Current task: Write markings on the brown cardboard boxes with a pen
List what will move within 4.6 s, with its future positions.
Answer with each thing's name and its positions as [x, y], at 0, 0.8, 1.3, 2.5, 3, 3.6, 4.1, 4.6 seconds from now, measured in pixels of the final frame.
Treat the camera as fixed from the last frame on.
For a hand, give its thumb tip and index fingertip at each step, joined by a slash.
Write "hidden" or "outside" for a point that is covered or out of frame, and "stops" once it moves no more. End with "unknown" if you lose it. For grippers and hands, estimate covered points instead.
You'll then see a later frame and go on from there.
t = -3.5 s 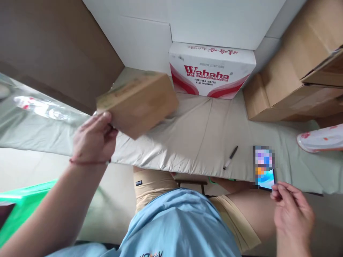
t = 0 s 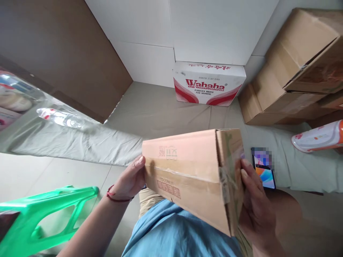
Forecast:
brown coconut-print cardboard box: [194, 176] [186, 157] [202, 154] [206, 150] [195, 143] [215, 153] [215, 148] [212, 143]
pen with black grip: [230, 154] [230, 154] [230, 154] [230, 154] [230, 154] hidden hidden [282, 184]
left hand: [143, 157]/[154, 156] [149, 164]/[150, 147] [153, 190]/[160, 150] [161, 173]/[165, 155] [167, 178]/[160, 158] [191, 190]/[201, 184] [222, 203]/[235, 172] [226, 186]/[228, 148]

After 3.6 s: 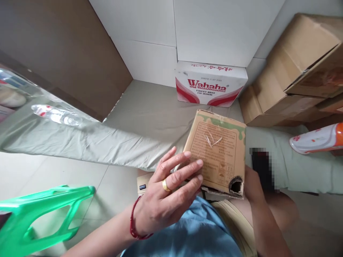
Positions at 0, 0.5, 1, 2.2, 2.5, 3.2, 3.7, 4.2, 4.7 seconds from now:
brown coconut-print cardboard box: [217, 153] [220, 150] [215, 144] [211, 144] stops
pen with black grip: hidden hidden [283, 185] [304, 184] [298, 184] [307, 183] [309, 178] [306, 182] [300, 185]
left hand: [195, 191]/[206, 185] [227, 204]/[241, 174] [229, 187]/[232, 150] [233, 181]/[229, 146] stops
right hand: [228, 167]/[230, 172] [231, 154]/[236, 162] [281, 177]/[281, 165] [261, 165]/[253, 167] [256, 165]/[250, 168] [272, 166]/[261, 171] [266, 161]/[258, 165] [265, 164]/[258, 170] [255, 171]/[250, 172]

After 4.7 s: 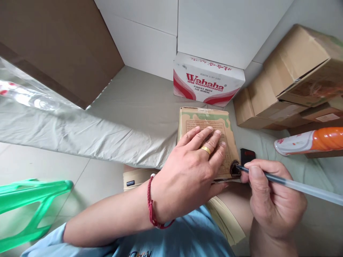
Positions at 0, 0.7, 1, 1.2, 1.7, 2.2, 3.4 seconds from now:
brown coconut-print cardboard box: [207, 141] [209, 143] [208, 143] [207, 142] [207, 142] [206, 141] [152, 145]
pen with black grip: [289, 183] [285, 170] hidden hidden hidden hidden [227, 156]
black smartphone: [248, 158] [248, 158] [248, 158] [252, 164] [249, 172] [290, 205] [254, 168]
left hand: [227, 181]/[225, 145] [223, 180]/[225, 144] [217, 180]/[225, 144] [219, 178]/[224, 143] [219, 175]/[224, 144] [220, 175]/[225, 144] [84, 165]/[113, 134]
right hand: [249, 169]/[244, 170] [261, 163]/[255, 163] unknown

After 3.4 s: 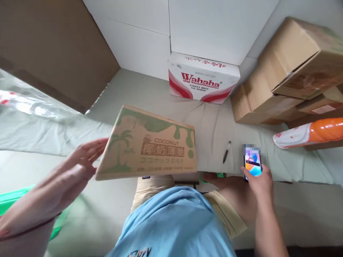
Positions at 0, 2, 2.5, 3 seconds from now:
brown coconut-print cardboard box: [150, 145] [109, 78] stops
left hand: [86, 167]/[111, 136] [139, 155]/[139, 146] stops
right hand: [243, 166]/[258, 165] [290, 85]/outside [310, 72]/outside outside

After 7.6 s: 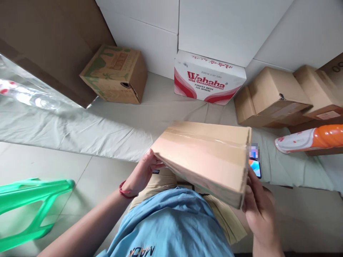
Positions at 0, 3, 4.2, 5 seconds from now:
brown coconut-print cardboard box marked 2422: [204, 158] [208, 165] [197, 161] [197, 158]
left hand: [153, 148]/[164, 156] [169, 161]/[172, 148] [160, 166]/[159, 158] [203, 159]/[207, 163]

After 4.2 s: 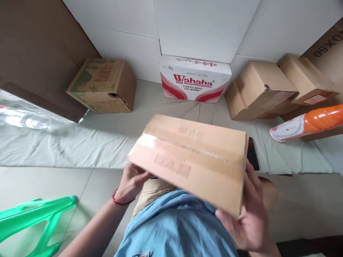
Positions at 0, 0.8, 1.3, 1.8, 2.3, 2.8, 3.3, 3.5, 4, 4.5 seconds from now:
pen with black grip: hidden [223, 142] [256, 148] [237, 134] [232, 133] [236, 134] [234, 134] [233, 134] [237, 134] [241, 137]
left hand: [153, 170]/[153, 162] [192, 158]/[197, 161] [208, 137]/[204, 135] stops
right hand: [218, 213]/[237, 173] [224, 147]/[227, 149] [238, 139]/[242, 144] [219, 132]/[219, 135] [216, 131]/[216, 134] [220, 136]/[218, 139] [216, 131]/[216, 134] [217, 131]/[217, 134] [221, 132]/[221, 134] [225, 135]/[225, 136]

